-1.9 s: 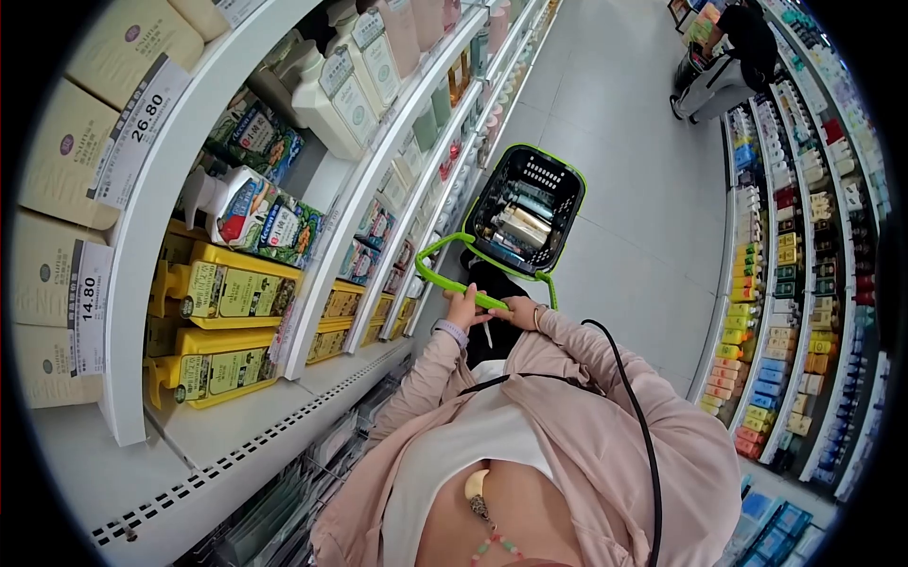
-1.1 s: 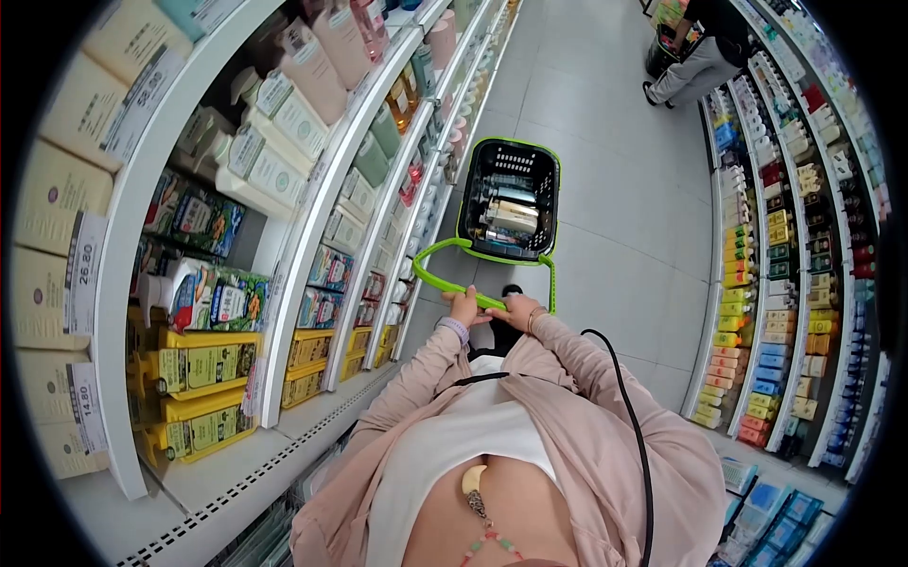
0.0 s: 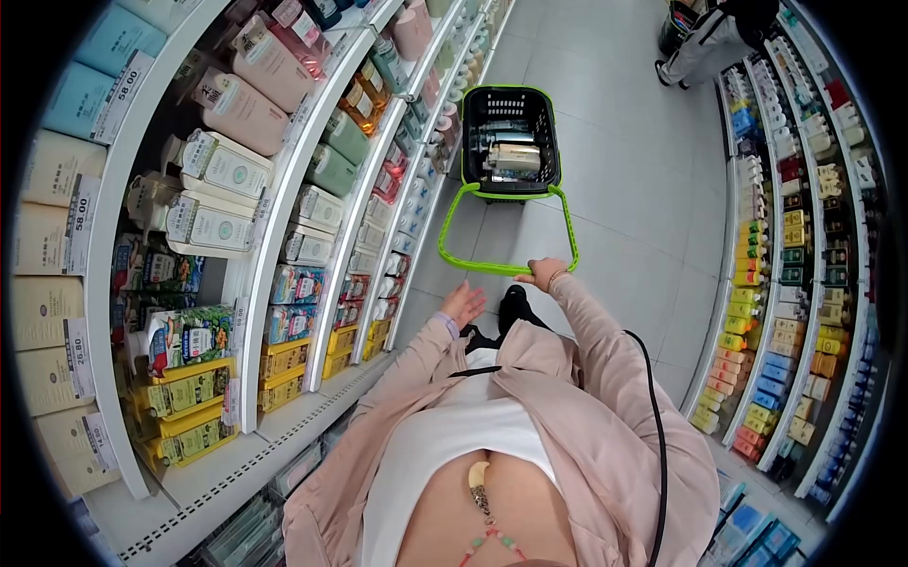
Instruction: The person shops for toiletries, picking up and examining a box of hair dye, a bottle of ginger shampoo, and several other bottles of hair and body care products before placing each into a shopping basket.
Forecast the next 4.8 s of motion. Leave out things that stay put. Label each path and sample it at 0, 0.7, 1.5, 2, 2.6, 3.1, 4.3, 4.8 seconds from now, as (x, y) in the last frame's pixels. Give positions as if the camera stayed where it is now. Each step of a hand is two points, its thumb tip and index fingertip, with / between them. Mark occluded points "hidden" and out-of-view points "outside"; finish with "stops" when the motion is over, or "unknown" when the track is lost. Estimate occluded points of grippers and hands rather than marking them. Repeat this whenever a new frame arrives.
black shopping basket with green handle: (508, 143) (484, 195) (508, 152) (534, 101) (532, 63) (534, 20) outside outside
left hand: (466, 282)/(470, 284) (422, 327)/(429, 331) (421, 276)/(422, 282) (456, 218)/(457, 220) (476, 176)/(481, 181) (493, 102)/(498, 108) (528, 20)/(531, 23) (529, 5)/(531, 6)
right hand: (517, 280)/(535, 273) (446, 357)/(464, 353) (453, 302)/(465, 299) (515, 236)/(523, 242) (534, 187)/(545, 189) (545, 113)/(554, 115) (580, 26)/(583, 28) outside

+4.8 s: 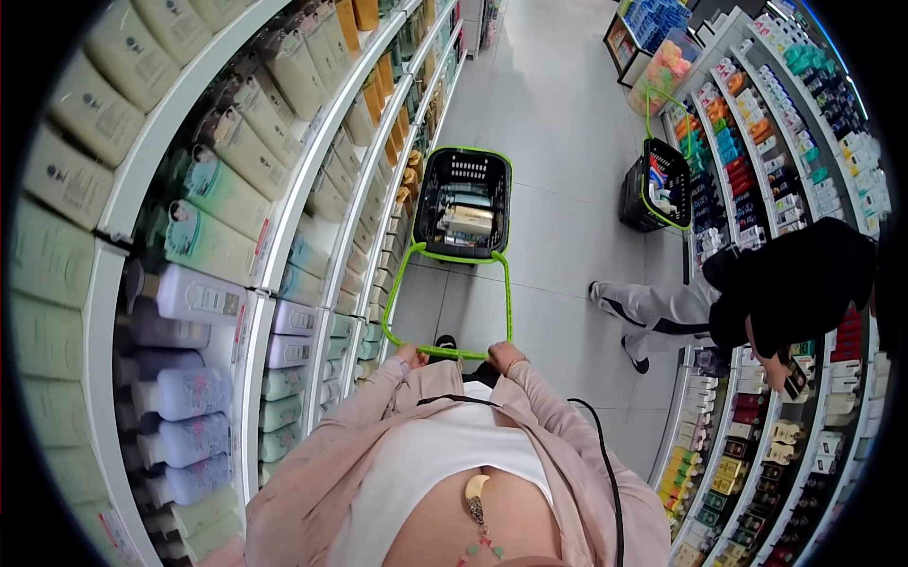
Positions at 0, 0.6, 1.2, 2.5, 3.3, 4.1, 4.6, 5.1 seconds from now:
black shopping basket with green handle: (463, 206) (480, 145) (490, 118) (472, 120) (468, 134) stops
cream square pump bottle: (465, 225) (465, 225) (465, 225) (465, 225) (471, 152) (466, 142) (451, 95) (417, 100)
left hand: (414, 343)/(418, 346) (449, 265)/(456, 269) (441, 227)/(439, 232) (456, 238)/(450, 242) (462, 157)/(456, 163) (460, 139)/(458, 146) (454, 84)/(435, 87) (423, 90)/(396, 98)
right hand: (488, 360)/(492, 356) (487, 271)/(493, 270) (543, 221)/(542, 226) (567, 168)/(569, 174) (488, 149)/(488, 147) (488, 143)/(488, 137) (471, 95)/(469, 103) (435, 96)/(424, 99)

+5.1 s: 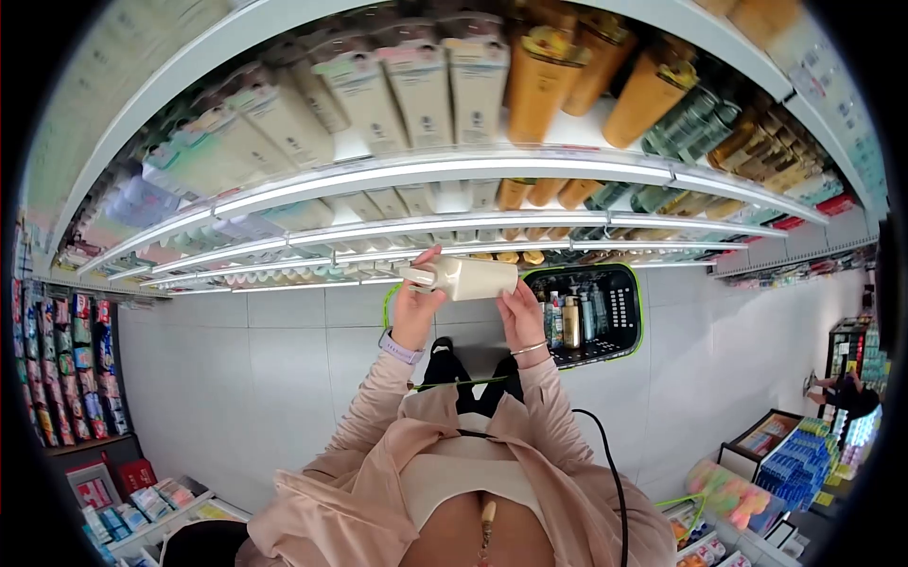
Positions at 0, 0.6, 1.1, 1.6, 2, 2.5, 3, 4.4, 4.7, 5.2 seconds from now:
cream square pump bottle: (468, 278) (352, 232) (316, 131) (329, 103) (339, 97) (346, 95) (343, 101) hidden hidden hidden
left hand: (447, 292)/(432, 254) (304, 307)/(249, 252) (268, 165)/(237, 129) (305, 100)/(276, 93) (310, 137)/(296, 119) (319, 159)/(309, 134) (316, 169)/(305, 140) (598, 405)/(597, 404) (606, 400)/(604, 397) (615, 359)/(615, 359)
right hand: (509, 293)/(511, 275) (363, 232)/(364, 218) (326, 143)/(318, 144) (305, 153)/(341, 123) (321, 167)/(352, 129) (328, 177)/(365, 136) (324, 193)/(360, 151) (603, 403)/(602, 403) (613, 398)/(611, 399) (621, 358)/(619, 354)

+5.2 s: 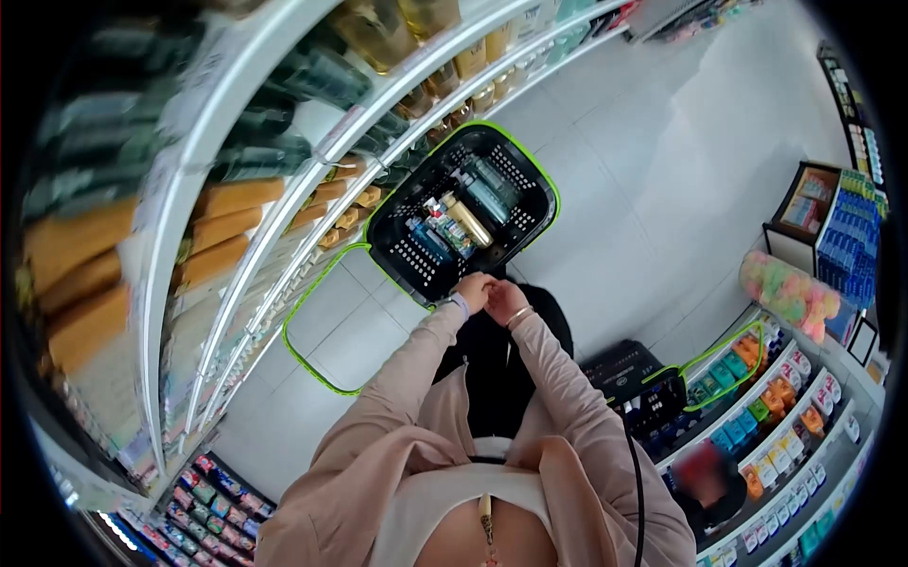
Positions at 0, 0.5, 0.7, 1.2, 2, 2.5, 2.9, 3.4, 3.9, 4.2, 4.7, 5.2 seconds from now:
golden yellow pump bottle: (468, 223) (468, 221) (465, 221) (462, 225) (477, 184) (571, 42) outside outside outside outside stops
left hand: (488, 286)/(493, 282) (457, 224)/(447, 220) (460, 211)/(444, 213) (461, 211)/(447, 207) (446, 191)/(425, 119) (648, 5)/outside (637, 3)/outside outside outside outside outside (492, 308)/(492, 304)
right hand: (496, 280)/(488, 279) (486, 225)/(485, 233) (481, 220)/(481, 228) (481, 229)/(482, 240) (564, 216)/(544, 197) (622, 52)/(596, 48) outside outside outside (569, 60)/(559, 68) (591, 61)/(580, 65) (590, 109)/(585, 112)

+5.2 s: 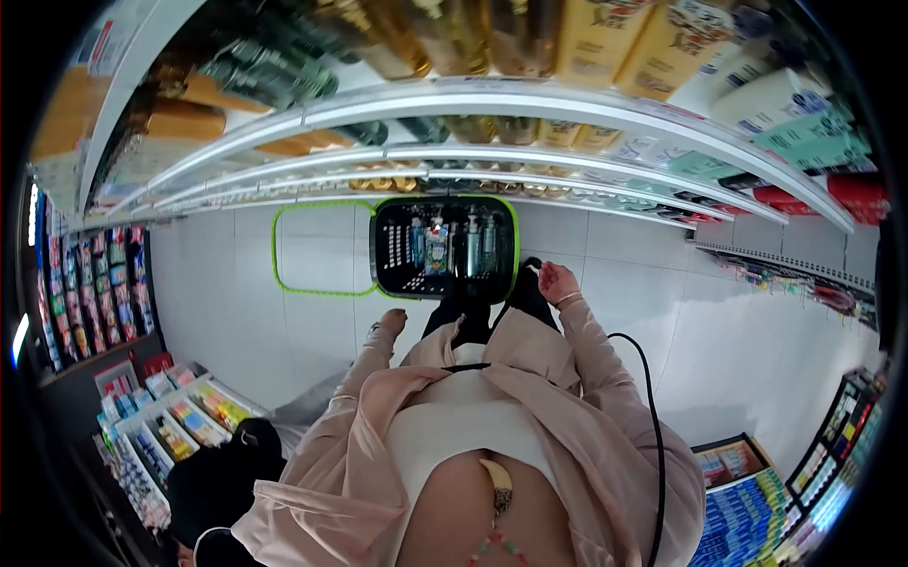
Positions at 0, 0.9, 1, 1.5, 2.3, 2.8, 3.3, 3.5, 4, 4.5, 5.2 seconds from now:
translucent green pump bottle: (490, 245) (490, 245) (490, 245) (490, 245) (490, 245) (490, 245) (489, 251) (492, 250) (479, 249) (414, 243) (311, 256)
left hand: (402, 316)/(405, 315) (346, 312)/(348, 313) (337, 320)/(338, 321) (366, 318)/(373, 313) (393, 323)/(394, 321) (457, 264)/(461, 260) (476, 234)/(485, 223) (479, 236)/(490, 223) (484, 246)/(480, 226) (410, 268)/(386, 242) (273, 305)/(236, 268)
right hand: (554, 263)/(549, 262) (439, 317)/(438, 315) (446, 323)/(443, 320) (445, 330)/(445, 328) (470, 327)/(466, 326) (478, 274)/(477, 274) (490, 266)/(491, 268) (492, 265)/(491, 266) (483, 271)/(483, 271) (447, 296)/(436, 282) (340, 259)/(334, 244)

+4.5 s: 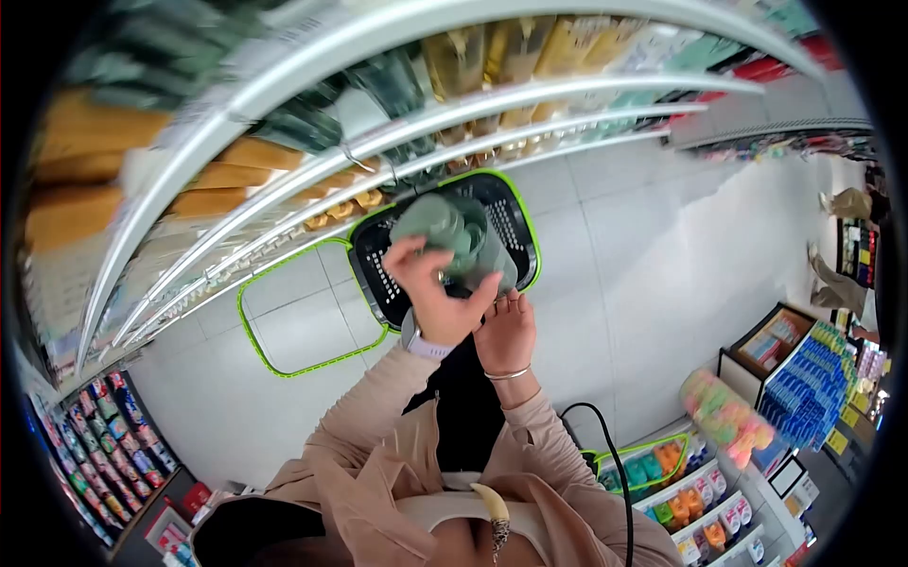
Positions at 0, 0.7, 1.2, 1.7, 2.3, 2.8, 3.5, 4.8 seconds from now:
translucent green pump bottle: (457, 244) (319, 335) (322, 215) (333, 114) (335, 102) (340, 111) stops
left hand: (489, 277)/(440, 250) (314, 459)/(200, 425) (329, 265)/(236, 229) (341, 121)/(282, 94) (345, 84)/(299, 75) (317, 109)/(293, 94) (432, 298)/(430, 273) (438, 331)/(438, 324)
right hand: (528, 296)/(506, 284) (381, 310)/(355, 291) (362, 200)/(337, 211) (357, 105)/(349, 110) (360, 91)/(343, 96) (426, 164)/(412, 165) (496, 261)/(484, 254) (485, 319)/(476, 318)

